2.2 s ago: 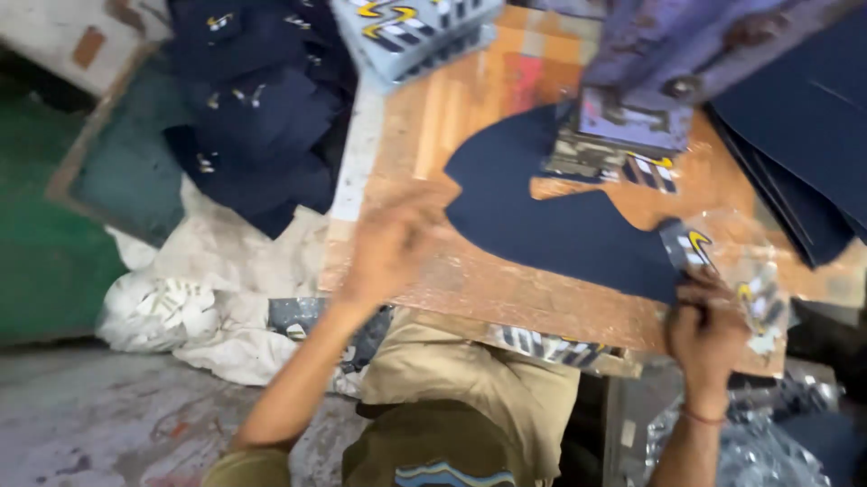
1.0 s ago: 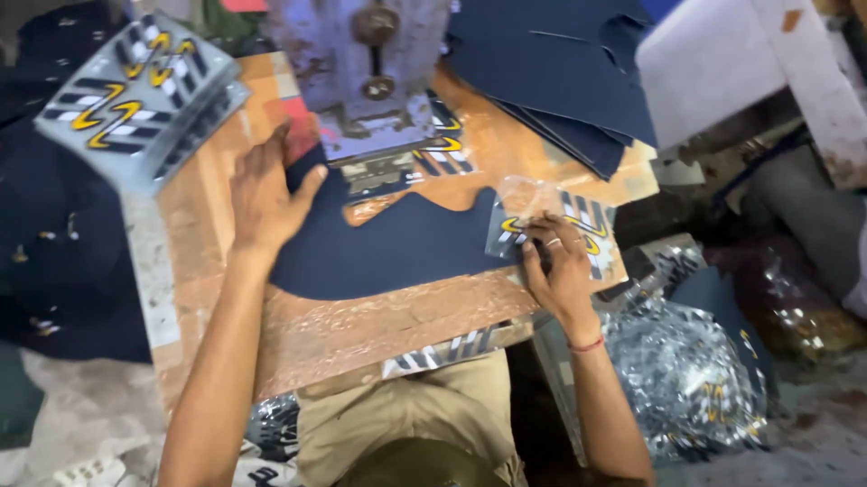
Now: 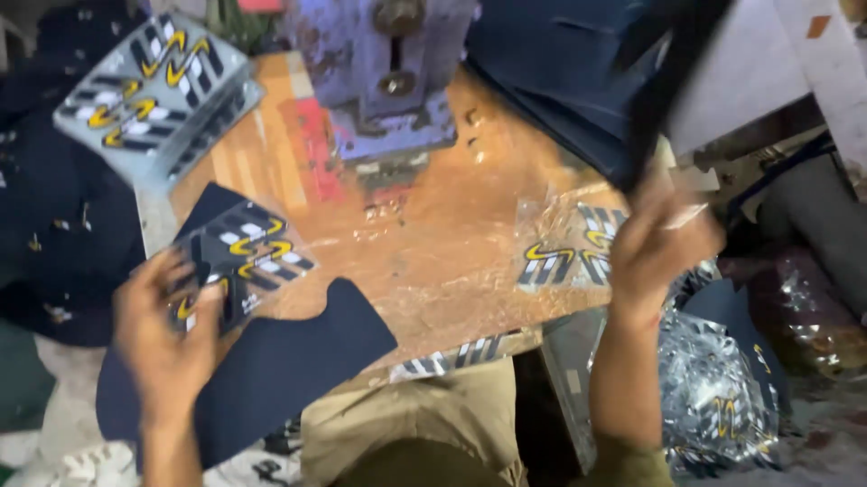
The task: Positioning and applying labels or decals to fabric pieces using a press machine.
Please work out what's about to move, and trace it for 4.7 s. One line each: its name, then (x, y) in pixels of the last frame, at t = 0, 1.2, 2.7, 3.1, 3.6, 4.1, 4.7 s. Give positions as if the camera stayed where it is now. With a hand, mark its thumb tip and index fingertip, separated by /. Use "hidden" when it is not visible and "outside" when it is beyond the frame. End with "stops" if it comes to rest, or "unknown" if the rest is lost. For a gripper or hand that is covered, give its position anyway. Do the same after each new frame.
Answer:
navy fabric shoe upper: (224, 379) (177, 379) (177, 379) (177, 379) (177, 379) (216, 385) (315, 369)
clear striped logo decal sheet: (237, 264) (208, 276) (208, 276) (208, 276) (208, 276) (232, 263) (336, 275)
clear striped logo decal sheet: (569, 246) (569, 246) (434, 169) (432, 168) (435, 167) (435, 159) (435, 159)
navy fabric shoe upper: (664, 81) (370, 260) (375, 265) (373, 264) (380, 258) (353, 244) (353, 244)
left hand: (215, 288)/(169, 253) (367, 208)/(313, 154) (377, 238)/(346, 193) (375, 239)/(348, 192) (378, 239)/(351, 191) (239, 251)/(156, 208) (305, 281)/(266, 241)
right hand: (665, 178)/(660, 145) (456, 207)/(480, 172) (466, 156)/(468, 134) (468, 154)/(468, 131) (470, 154)/(471, 131) (494, 245)/(499, 239) (386, 253)/(387, 212)

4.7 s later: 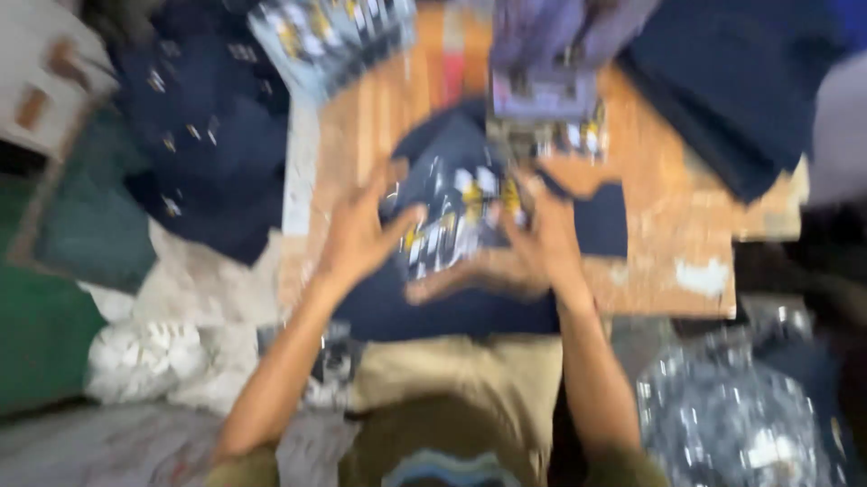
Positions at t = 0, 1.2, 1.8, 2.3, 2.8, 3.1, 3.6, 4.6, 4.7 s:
navy fabric shoe upper: (427, 291) (162, 136) (231, 66) hidden hidden hidden hidden hidden hidden
clear striped logo decal sheet: (454, 216) (610, 233) (606, 236) (822, 445) hidden hidden hidden hidden hidden
navy fabric shoe upper: (576, 216) (576, 216) (576, 216) (576, 216) (576, 216) (576, 216) (465, 194) (283, 271) (283, 271)
clear striped logo decal sheet: (332, 27) (332, 27) outside outside (342, 12) (332, 24) (625, 253) (698, 247) (698, 247)
navy fabric shoe upper: (738, 74) (738, 74) (738, 74) (738, 74) (738, 74) (738, 74) (738, 74) (531, 196) (501, 220)
left hand: (423, 215)/(397, 169) (206, 223)/(207, 214) (376, 37)/(363, 22) unknown
right hand: (494, 213)/(508, 173) (652, 241)/(667, 227) (665, 254)/(680, 246) outside (600, 265)/(605, 254) (606, 254)/(618, 242) (675, 247)/(691, 254) (549, 297)/(546, 286) (521, 310)/(519, 296)

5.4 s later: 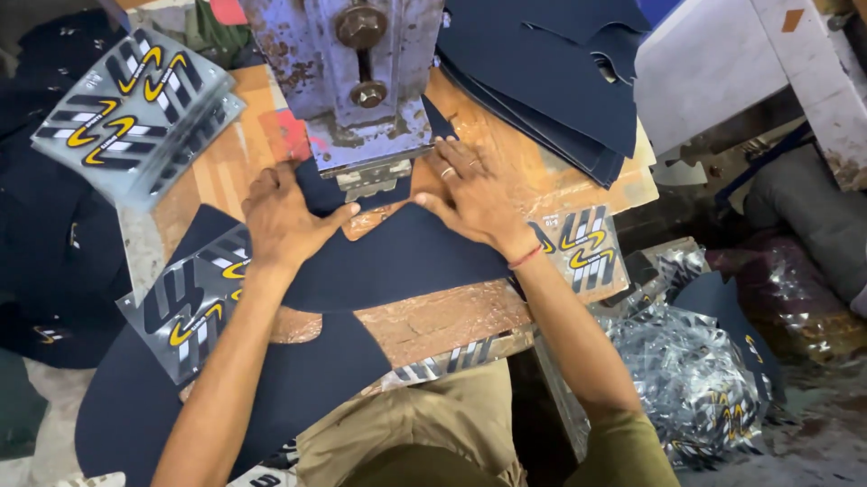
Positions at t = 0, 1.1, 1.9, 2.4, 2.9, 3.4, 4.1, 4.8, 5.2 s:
clear striped logo decal sheet: (190, 304) (190, 304) (190, 304) (190, 304) (190, 304) (224, 289) (313, 263) (386, 419) (484, 215)
navy fabric shoe upper: (203, 399) (203, 399) (203, 399) (203, 399) (203, 399) (204, 423) (262, 394) (260, 378) (18, 344)
clear striped logo decal sheet: (569, 250) (341, 265) (325, 168) stops
navy fabric shoe upper: (359, 264) (346, 258) (339, 263) (342, 262) (351, 256) (340, 250) stops
left hand: (351, 211)/(291, 165) (360, 250)/(342, 205) (367, 255)/(330, 204) (366, 255)/(327, 201) (368, 254)/(329, 203) (235, 267)/(184, 241) (303, 260)/(271, 216) (339, 286)/(295, 228) (14, 395)/(24, 392)
right hand: (418, 198)/(431, 153) (426, 262)/(413, 241) (412, 189)/(415, 167) (409, 187)/(413, 169) (411, 186)/(413, 171) (453, 263)/(452, 253) (388, 250)/(380, 230) (443, 389)/(437, 384) (523, 230)/(537, 218)

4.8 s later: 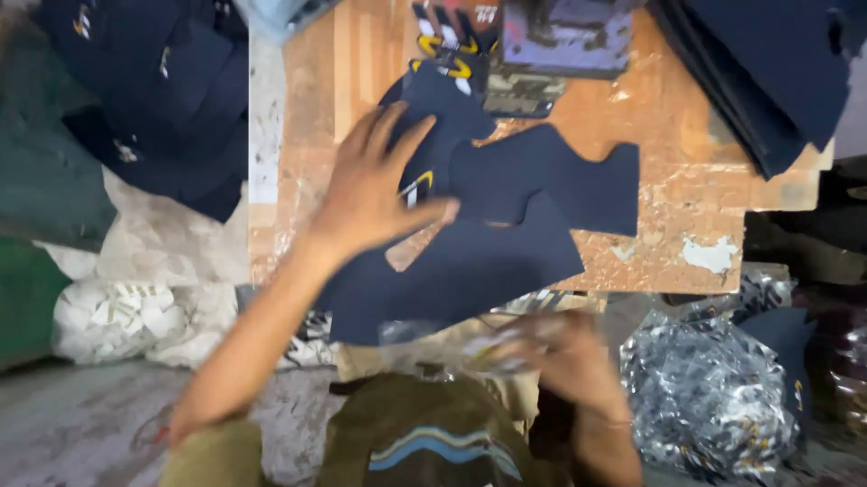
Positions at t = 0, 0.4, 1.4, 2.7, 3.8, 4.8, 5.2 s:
clear striped logo decal sheet: (461, 352) (618, 174) hidden hidden hidden hidden hidden
navy fabric shoe upper: (400, 284) (110, 167) (100, 19) hidden hidden hidden hidden
clear striped logo decal sheet: (467, 54) (467, 54) (467, 54) (305, 134) (254, 178) stops
navy fabric shoe upper: (522, 169) (522, 169) (522, 169) (337, 236) (262, 266) stops
clear striped logo decal sheet: outside outside outside (653, 220) (696, 228) (689, 242) (549, 181)
navy fabric shoe upper: (786, 47) (786, 47) (786, 47) (786, 47) (491, 227) (480, 170) (449, 121)
left hand: (444, 204)/(412, 127) (102, 214)/(109, 213) outside (295, 175)/(217, 109) (483, 224)/(448, 134) (466, 143)/(449, 89) (470, 178)/(467, 123)
right hand: (516, 339)/(509, 332) (650, 203)/(669, 194) (775, 325)/(795, 319) (711, 226)/(728, 223) (538, 260)/(549, 224) (715, 242)/(747, 239) (631, 238)/(623, 228)

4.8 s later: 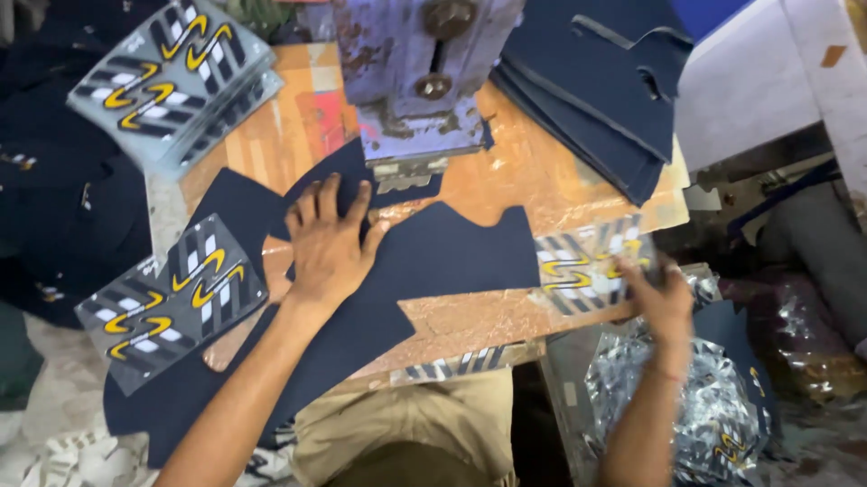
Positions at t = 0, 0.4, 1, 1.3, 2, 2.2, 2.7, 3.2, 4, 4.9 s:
clear striped logo decal sheet: (172, 302) (172, 302) (172, 302) (172, 302) (172, 302) (172, 302) (198, 299) (196, 362) (502, 260) (555, 250)
navy fabric shoe upper: (190, 386) (190, 386) (190, 386) (190, 386) (190, 386) (190, 386) (230, 394) (239, 427) (208, 427) outside
clear striped logo decal sheet: (596, 266) (455, 244) (356, 158) (354, 155) (356, 158) (355, 158) (330, 171) stops
navy fabric shoe upper: (386, 250) (348, 214) (381, 249) (383, 259) (390, 259) (390, 260) (337, 269) stops
left hand: (380, 223)/(354, 181) (391, 253)/(376, 206) (387, 241)/(354, 192) (390, 243)/(358, 195) (389, 244)/(359, 195) (389, 245)/(359, 196) (213, 273)/(167, 244) (227, 314)/(214, 313) (177, 399)/(96, 357) (319, 295)/(293, 256)
right hand: (621, 261)/(646, 252) (544, 275)/(536, 267) (440, 181)/(446, 160) (444, 183)/(445, 160) (445, 185)/(442, 165) (444, 185)/(442, 165) (468, 271)/(469, 262) (248, 271)/(217, 242) (553, 224)/(556, 210) (551, 280)/(542, 259)

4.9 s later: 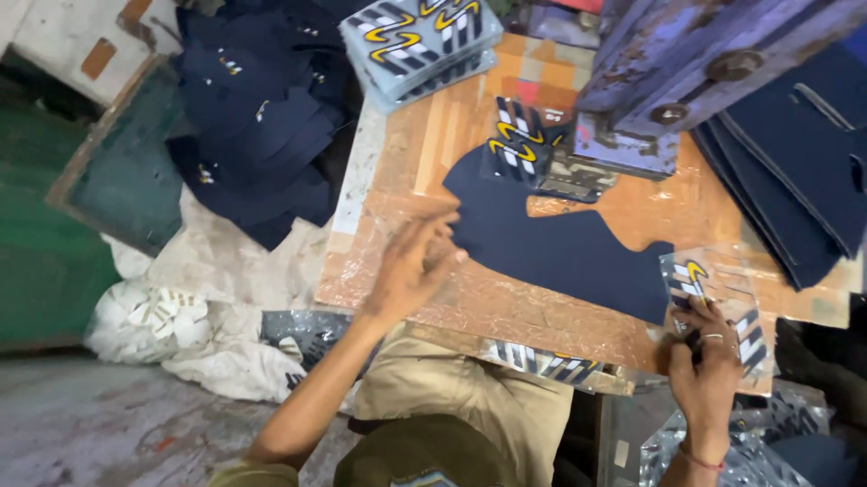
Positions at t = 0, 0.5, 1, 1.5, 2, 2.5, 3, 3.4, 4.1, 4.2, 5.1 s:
clear striped logo decal sheet: (718, 311) (753, 319) (781, 336) (781, 336) (781, 336) (781, 336) (742, 336) (760, 348) (631, 188) (635, 186) (644, 184)
clear striped logo decal sheet: (539, 149) (551, 152) (552, 153) (358, 218) stops
navy fabric shoe upper: (522, 237) (529, 236) (534, 239) (360, 308) (337, 287) stops
navy fabric shoe upper: (806, 149) (806, 149) (806, 149) (829, 133) (510, 283) (510, 241) (508, 251) (528, 247) stops
left hand: (466, 256)/(458, 213) (525, 170)/(503, 102) (538, 169)/(531, 98) (344, 241)/(298, 172) (531, 270)/(514, 193) (533, 193)/(525, 126) (534, 210)/(528, 163) (530, 242)/(538, 193) (540, 235)/(533, 174) (540, 233)/(535, 177) (545, 233)/(543, 180)
right hand: (681, 339)/(679, 315) (689, 321)/(703, 318) (804, 236)/(837, 220) outside (567, 380)/(568, 368) (609, 209)/(641, 179) (715, 348)/(778, 356) (843, 387)/(855, 382) (661, 186)/(666, 171) (663, 187)/(668, 172) (672, 185)/(679, 167)

